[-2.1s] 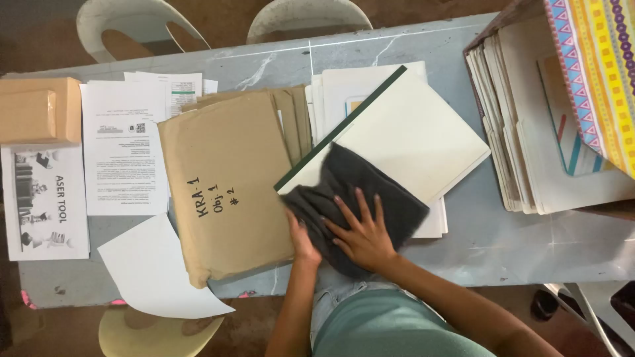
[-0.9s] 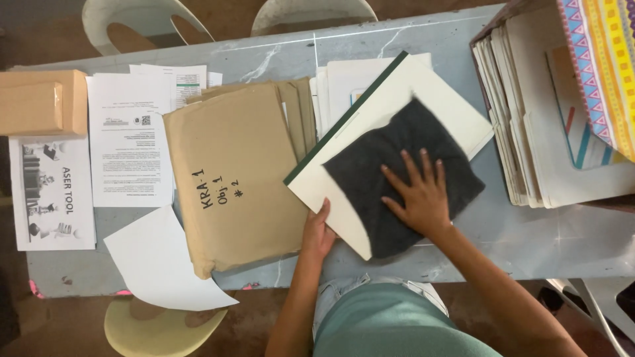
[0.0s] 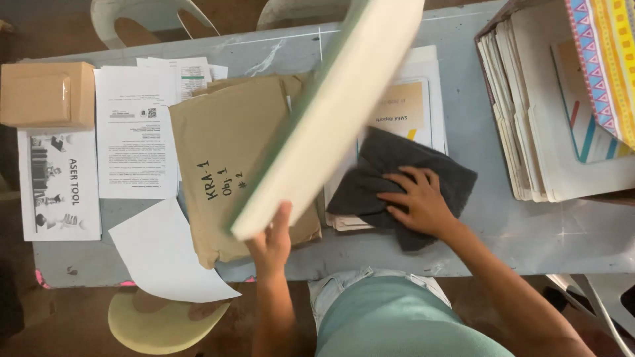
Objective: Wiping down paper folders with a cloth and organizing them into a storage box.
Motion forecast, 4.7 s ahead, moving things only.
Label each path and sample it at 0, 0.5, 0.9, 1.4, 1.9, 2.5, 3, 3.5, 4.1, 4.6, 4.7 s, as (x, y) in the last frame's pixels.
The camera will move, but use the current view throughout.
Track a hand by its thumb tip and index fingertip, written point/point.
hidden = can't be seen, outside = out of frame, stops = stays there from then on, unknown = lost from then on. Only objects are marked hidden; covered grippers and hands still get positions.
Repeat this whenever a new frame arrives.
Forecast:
dark gray cloth: (405, 186) (398, 158) stops
BE-LCP folder bundle with green spine: (332, 114) (379, 149) (403, 65) (444, 80) (449, 94) (412, 52) (478, 150) (559, 110) (543, 111) (533, 111) (544, 109)
left hand: (291, 204)/(279, 192) (395, 265)/(401, 223) (325, 122)/(307, 94) (358, 123)/(352, 113) (334, 148)/(350, 120) (359, 139)/(353, 125) (423, 200)/(428, 173) (528, 171)/(519, 156) (509, 183)/(509, 164) (509, 188)/(508, 176) (519, 183)/(517, 169)
right hand: (387, 207)/(383, 199) (413, 164)/(421, 154) (459, 113)/(467, 96) (430, 104)/(441, 96) (416, 108)/(415, 99) (449, 95)/(475, 72) (528, 187)/(518, 192) (540, 233)/(507, 216) (523, 219)/(510, 205) (524, 223)/(508, 206) (530, 217)/(518, 199)

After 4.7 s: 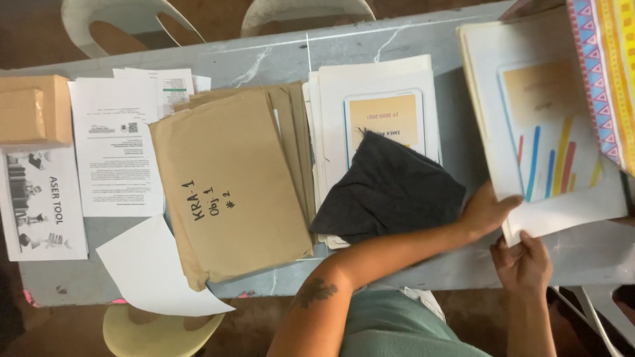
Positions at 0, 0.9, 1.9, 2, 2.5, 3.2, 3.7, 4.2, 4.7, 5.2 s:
dark gray cloth: (389, 190) (389, 190) (382, 130) (378, 105) (376, 221) (358, 104) (373, 234) (347, 151) (382, 174) (398, 248)
BE-LCP folder bundle with green spine: (546, 127) (589, 122) (564, 123) stops
left hand: (516, 202)/(515, 185) (574, 160)/(533, 128) (330, 170)/(323, 142) (332, 171)/(324, 146) (331, 168)/(323, 143) (331, 174)/(324, 145) (327, 171)/(323, 142) (341, 175)/(323, 147) (333, 171)/(322, 144) (334, 170)/(322, 144)
right hand: (526, 237)/(515, 215) (552, 230)/(543, 220) (368, 134)/(358, 107) (363, 104)/(358, 77) (367, 221)/(366, 195) (344, 96)/(347, 68) (356, 227)/(351, 203) (340, 140)/(338, 114) (402, 155)/(412, 126) (427, 233)/(419, 215)

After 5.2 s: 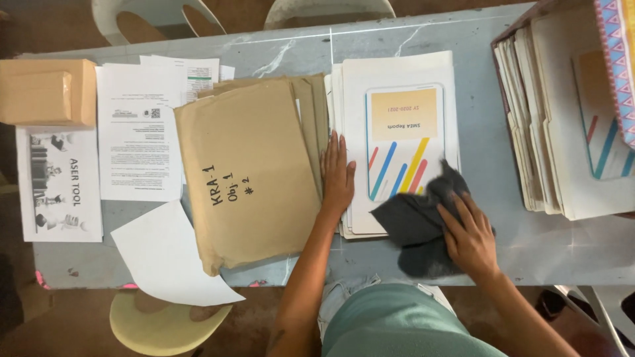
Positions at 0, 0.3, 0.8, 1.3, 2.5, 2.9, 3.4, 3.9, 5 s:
dark gray cloth: (435, 223) (421, 154) (389, 113) (430, 227) (495, 231) (495, 231) (495, 231) (486, 213) (394, 114)
white SMEA Reports folder: (401, 143) (401, 143) (401, 143) (401, 143) (403, 142) (409, 120) (408, 148) (401, 143) (402, 147)
left hand: (354, 160)/(343, 135) (353, 161)/(342, 135) (352, 167)/(342, 136) (373, 166)/(346, 133) (376, 169)/(343, 134) (374, 164)/(339, 129) (331, 182)/(332, 153) (351, 177)/(344, 152) (325, 167)/(344, 154)
right hand: (446, 225)/(438, 207) (439, 140)/(431, 121) (376, 103)/(363, 89) (409, 224)/(392, 218) (428, 157)/(433, 149) (449, 161)/(451, 145) (442, 146)/(431, 141) (465, 239)/(474, 199) (368, 148)/(364, 119)

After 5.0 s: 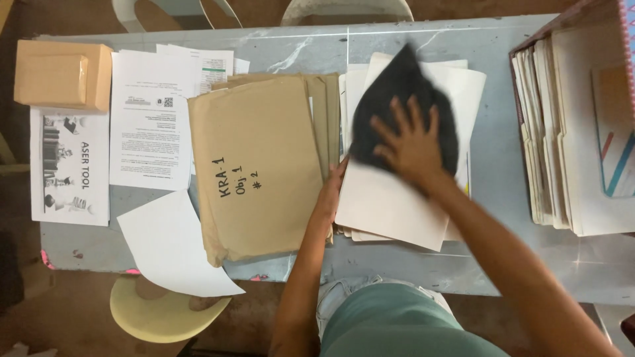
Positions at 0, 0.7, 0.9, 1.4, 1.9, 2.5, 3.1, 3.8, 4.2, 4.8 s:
dark gray cloth: (405, 117) (414, 89) (453, 103) (402, 189) (447, 108) (458, 212) (489, 261) stops
white SMEA Reports folder: (409, 152) (409, 157) (409, 153) (409, 149) (408, 153) (410, 151) (447, 177) (433, 184) (582, 155) (605, 124)
left hand: (331, 167)/(350, 156) (360, 185)/(353, 158) (355, 181)/(348, 155) (323, 166)/(325, 160) (354, 180)/(347, 156) (360, 183)/(349, 156) (393, 237)/(437, 222) (332, 215)/(307, 190) (517, 156)/(501, 98) (528, 121)/(521, 83)
right hand: (375, 151)/(373, 122) (389, 95)/(392, 67) (428, 111)/(438, 83) (359, 210)/(354, 183) (414, 107)/(424, 78) (446, 216)/(448, 191) (624, 158)/(537, 147) (513, 252)/(515, 223) (566, 250)/(575, 239) (550, 233)/(549, 247)

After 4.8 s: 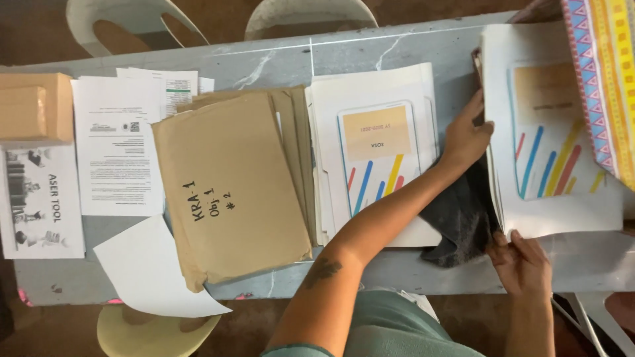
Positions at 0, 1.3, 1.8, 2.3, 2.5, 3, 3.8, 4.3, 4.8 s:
dark gray cloth: (461, 218) (456, 205) (365, 173) (355, 164) (380, 225) (402, 104) (401, 157) (335, 126) (338, 225)
white SMEA Reports folder: (558, 131) (545, 135) stops
left hand: (488, 128)/(480, 90) (363, 161)/(361, 136) (332, 198)/(321, 175) (331, 202)/(308, 175) (331, 199)/(321, 172) (345, 194)/(327, 173) (336, 197)/(314, 171) stops
right hand: (519, 234)/(519, 249) (475, 214)/(480, 200) (341, 190)/(333, 170) (333, 184)/(328, 158) (356, 248)/(351, 221) (381, 85)/(393, 61) (380, 147)/(395, 116) (320, 121)/(322, 91) (338, 221)/(336, 195)

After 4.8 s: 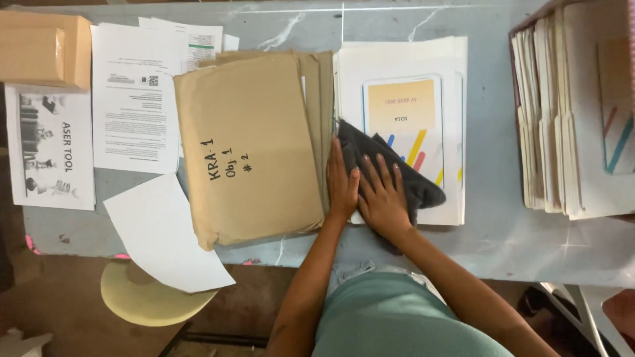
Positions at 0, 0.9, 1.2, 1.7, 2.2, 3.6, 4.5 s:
dark gray cloth: (385, 180) (497, 218) (497, 218) (497, 218) (497, 218) (371, 87) (435, 91)
white SOSA folder: (402, 132) (402, 132) (398, 138) (420, 146) (400, 142) stops
left hand: (357, 173)/(338, 142) (367, 167)/(342, 143) (368, 169)/(343, 144) (333, 164)/(333, 143) (358, 172)/(342, 135) (347, 161)/(336, 140) (324, 154)/(339, 136)
right hand: (356, 197)/(356, 170) (442, 159)/(459, 143) (423, 149)/(432, 146) (490, 166)/(481, 132) (465, 192)/(476, 158) (367, 99)/(354, 70) (420, 109)/(426, 76)

